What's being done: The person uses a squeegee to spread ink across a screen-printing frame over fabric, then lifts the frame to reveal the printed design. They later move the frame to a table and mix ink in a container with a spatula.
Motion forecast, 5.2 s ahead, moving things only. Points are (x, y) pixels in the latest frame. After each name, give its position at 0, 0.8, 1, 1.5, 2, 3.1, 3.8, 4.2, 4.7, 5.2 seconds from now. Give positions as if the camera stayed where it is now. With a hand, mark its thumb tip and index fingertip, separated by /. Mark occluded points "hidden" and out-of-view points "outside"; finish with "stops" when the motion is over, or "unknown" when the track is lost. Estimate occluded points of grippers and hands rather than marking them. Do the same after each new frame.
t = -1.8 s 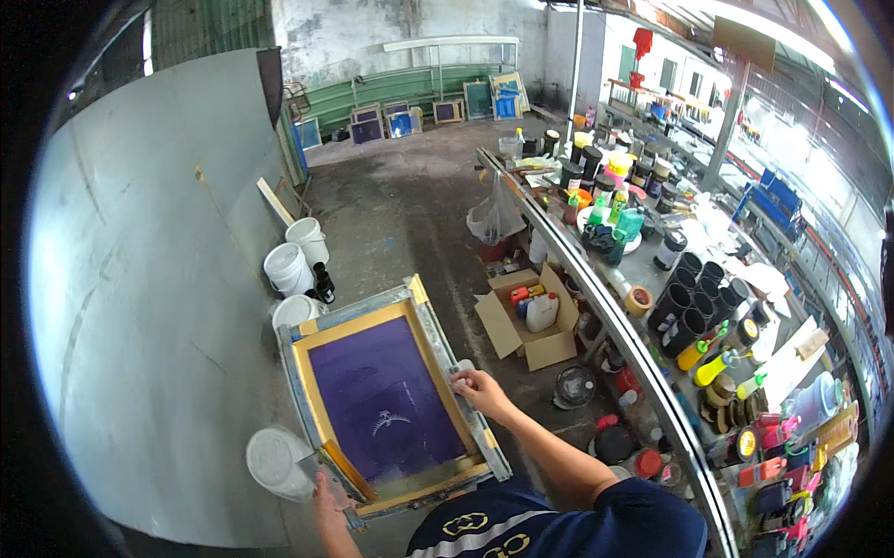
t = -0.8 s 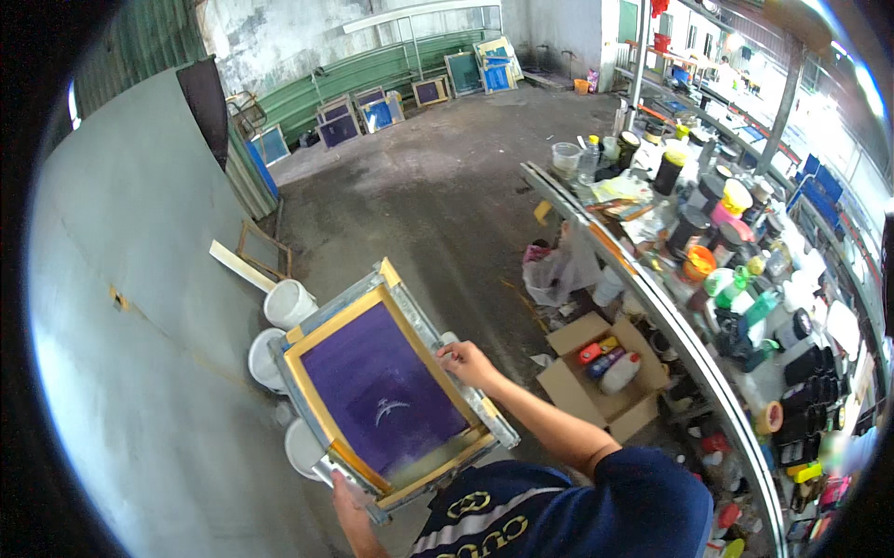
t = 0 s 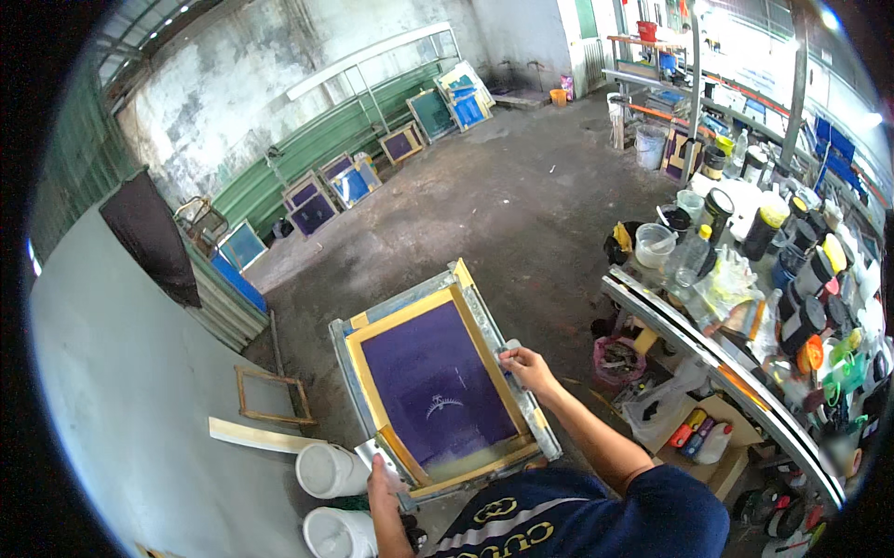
purple screen-printing frame: (439, 385) (496, 227) (536, 218) (607, 214) (621, 222) (627, 228) stops
metal-handled squeegee with yellow blade: (391, 462) (436, 252) (477, 220) (569, 188) (596, 193) (613, 187) (611, 230) (620, 212) (626, 183) (602, 159)
plastic cup of pale green ink: (690, 204) (690, 204) (690, 204) (690, 204) (690, 204) (690, 204) (701, 215) (686, 199) (598, 160) (575, 157)
white plastic spatula: hidden hidden hidden (708, 219) (708, 219) (708, 219) (708, 218) (693, 201) (602, 160) (583, 157)
left hand: (379, 452)/(391, 455) (430, 243)/(435, 252) (474, 209)/(478, 220) (569, 178)/(569, 190) (600, 185)/(599, 197) (609, 189)/(610, 193) (691, 232)/(701, 212) (682, 215)/(689, 203) (587, 175)/(603, 163) (565, 170)/(583, 163)
right hand: (508, 361)/(507, 358) (540, 220)/(542, 222) (576, 220)/(578, 223) (631, 235)/(632, 241) (635, 245)/(636, 249) (594, 186)/(611, 182) (598, 222)/(610, 245) (605, 207)/(633, 232) (616, 180)/(622, 186) (592, 161)/(597, 164)

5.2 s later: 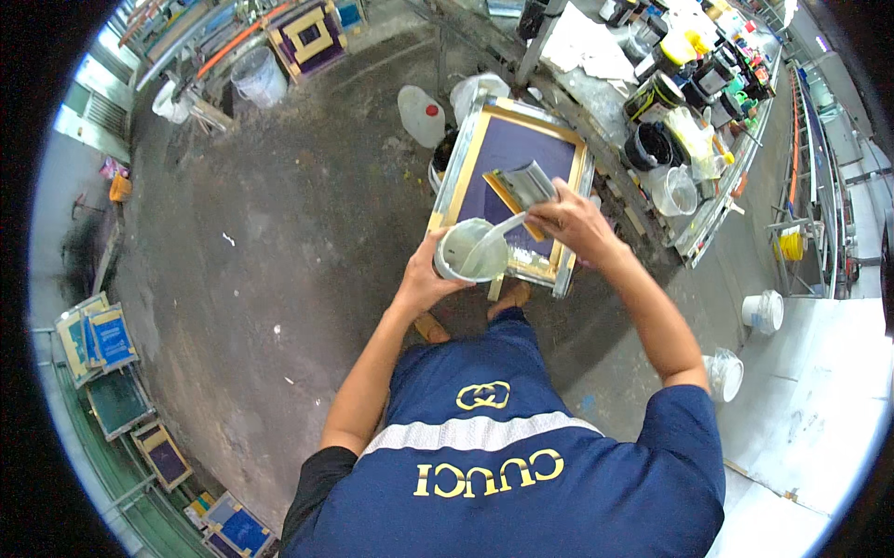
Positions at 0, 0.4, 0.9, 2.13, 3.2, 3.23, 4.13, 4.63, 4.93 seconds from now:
metal-handled squeegee with yellow blade: (522, 194) (452, 169) (497, 222) (505, 222) (556, 187) (563, 186) (587, 194) (585, 196) (596, 184)
plastic cup of pale green ink: (472, 252) (482, 261) (382, 263) (432, 265) (510, 225) (513, 223) (512, 176) (485, 180) (482, 172)
white plastic spatula: (494, 236) (463, 249) (358, 261) (416, 260) (495, 214) (497, 211) (496, 137) (456, 144) (450, 157)
left hand: (472, 282)/(455, 229) (470, 293)/(466, 231) (391, 289)/(373, 251) (439, 290)/(416, 256) (513, 252)/(494, 210) (519, 248)/(498, 208) (541, 196)/(490, 155) (517, 201)/(461, 160) (513, 200)/(457, 157)
right hand: (533, 223)/(533, 214) (492, 196)/(460, 190) (517, 228)/(508, 210) (513, 221)/(508, 203) (574, 201)/(581, 186) (580, 204)/(588, 188) (590, 223)/(607, 206) (601, 218)/(603, 202) (610, 218)/(621, 200)

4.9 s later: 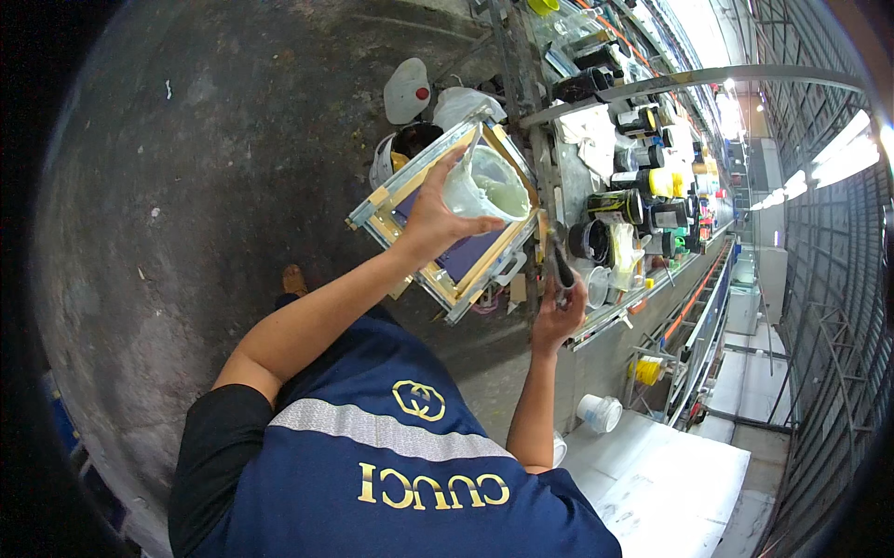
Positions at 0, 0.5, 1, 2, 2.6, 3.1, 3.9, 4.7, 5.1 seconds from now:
metal-handled squeegee with yellow blade: (557, 251) (562, 256) (551, 259) (549, 246) (508, 266) (426, 235) (403, 233) (450, 253) (424, 238)
plastic cup of pale green ink: (486, 187) (493, 217) (491, 212) (486, 220) (496, 167) (386, 166) (334, 189) (374, 199) (360, 238)
white plastic spatula: (472, 156) (487, 208) (495, 205) (469, 200) (477, 160) (358, 154) (307, 182) (350, 191) (341, 229)
left hand: (499, 228)/(470, 159) (494, 251)/(484, 189) (491, 243)/(491, 180) (485, 252)/(475, 191) (499, 205)/(482, 147) (394, 201)/(372, 146) (347, 219)/(323, 172) (374, 235)/(362, 187) (365, 268)/(347, 222)
right hand: (552, 283)/(571, 275) (568, 278)/(592, 271) (555, 280)/(578, 272) (564, 255)/(559, 248) (527, 268)/(521, 262) (439, 246)/(436, 228) (411, 242)/(405, 226) (463, 255)/(464, 240) (425, 238)/(426, 223)

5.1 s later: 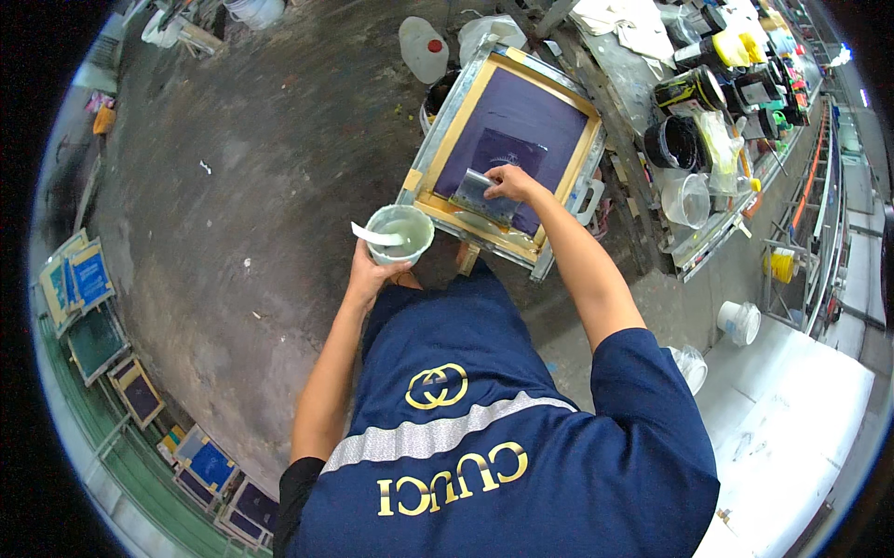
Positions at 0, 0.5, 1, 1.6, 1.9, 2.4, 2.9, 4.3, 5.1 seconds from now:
metal-handled squeegee with yellow blade: (485, 197) (510, 193) (640, 195) (641, 188) (639, 187) (650, 178) (639, 186) (478, 204) (516, 231)
plastic cup of pale green ink: (400, 236) (443, 215) (549, 181) (539, 147) (506, 136) (498, 121) (503, 149) (351, 139) (369, 158)
white plastic spatula: (377, 236) (433, 215) (533, 154) (534, 91) (497, 78) (468, 115) (490, 134) (313, 154) (330, 169)
left hand: (412, 265)/(383, 224) (448, 246)/(428, 193) (553, 222)/(532, 149) (574, 194)/(518, 107) (547, 185)/(481, 93) (524, 182)/(461, 94) (526, 195)/(480, 113) (379, 174)/(332, 134) (394, 201)/(352, 152)
right hand: (485, 196)/(482, 180) (523, 180)/(516, 170) (641, 243)/(686, 232) (628, 238)/(662, 221) (638, 231)/(652, 209) (650, 227)/(675, 210) (650, 228)/(683, 202) (495, 212)/(486, 196) (533, 236)/(521, 225)

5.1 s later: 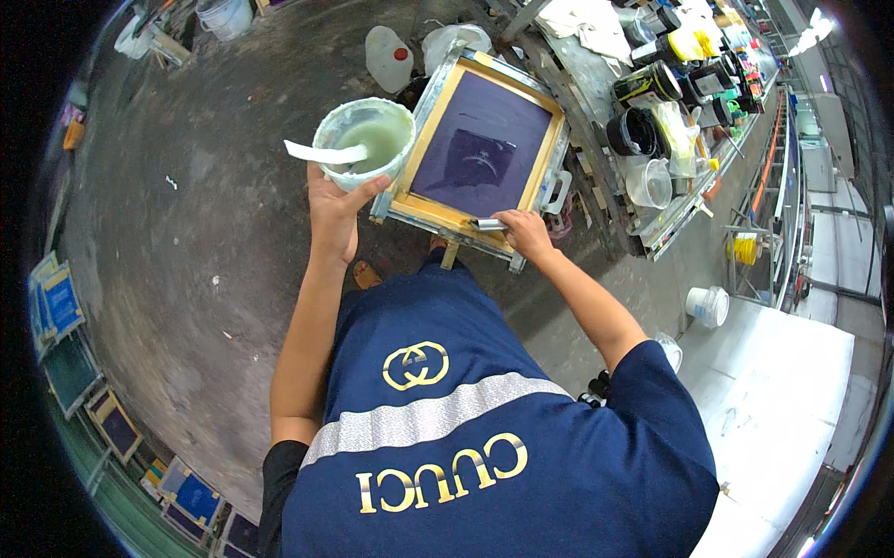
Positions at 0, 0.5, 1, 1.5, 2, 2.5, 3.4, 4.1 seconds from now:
metal-handled squeegee with yellow blade: (490, 225) (484, 210) (509, 187) (619, 127) (611, 110) (612, 113) (618, 123) (584, 153)
plastic cup of pale green ink: (365, 142) (392, 197) (444, 210) (526, 115) (494, 75) (480, 59) (479, 100) (482, 67)
white plastic spatula: (326, 152) (363, 199) (431, 201) (515, 75) (492, 26) (465, 23) (474, 91) (503, 78)
left hand: (389, 182)/(346, 138) (402, 234)/(372, 188) (447, 238)/(428, 191) (545, 152)/(504, 91) (533, 108)/(468, 43) (521, 107)/(442, 33) (508, 144)/(456, 71) (506, 108)/(453, 25)
right hand: (508, 228)/(495, 218) (486, 216)/(485, 203) (523, 185)/(517, 173) (618, 162)/(647, 142) (606, 146)/(624, 122) (629, 147)/(632, 121) (631, 153)/(658, 129) (597, 176)/(612, 149)

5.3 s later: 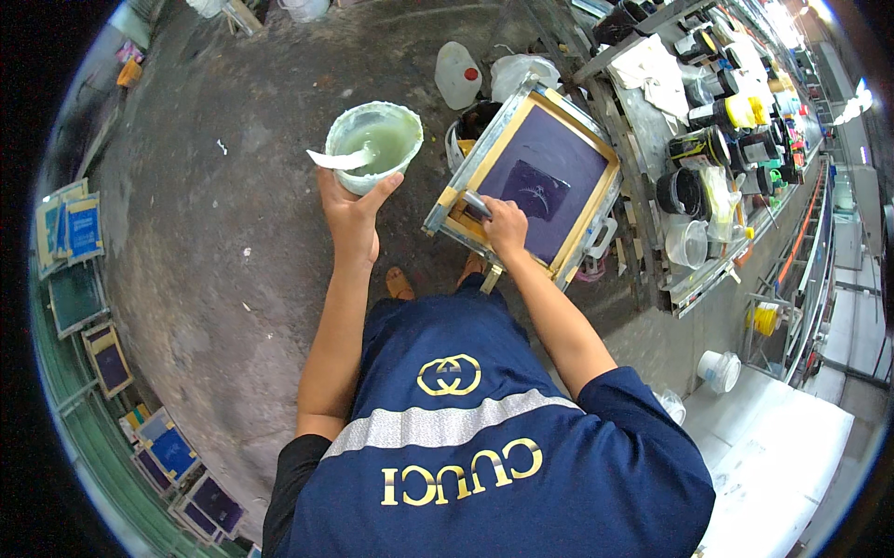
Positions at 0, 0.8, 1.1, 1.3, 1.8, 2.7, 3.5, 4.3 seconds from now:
metal-handled squeegee with yellow blade: (478, 206) (478, 217) (478, 220) (471, 215) (465, 218) (506, 191) (579, 202) (482, 223)
plastic cup of pale green ink: (373, 146) (364, 151) (362, 155) (367, 154) (375, 155) (423, 214) (492, 158) (419, 171)
white plastic spatula: (339, 159) (331, 167) (328, 171) (333, 169) (340, 169) (402, 213) (463, 153) (379, 176)
left hand: (398, 179)/(349, 144) (391, 180)/(344, 149) (386, 184)/(338, 151) (391, 184)/(343, 150) (401, 185)/(352, 151) (435, 242)/(405, 199) (503, 191)/(471, 141) (436, 204)/(398, 162)
right hand: (487, 220)/(482, 201) (494, 226)/(482, 213) (490, 230)/(485, 215) (482, 225)/(483, 213) (476, 231)/(473, 216) (519, 198)/(527, 193) (596, 238)/(585, 207) (499, 226)/(483, 218)

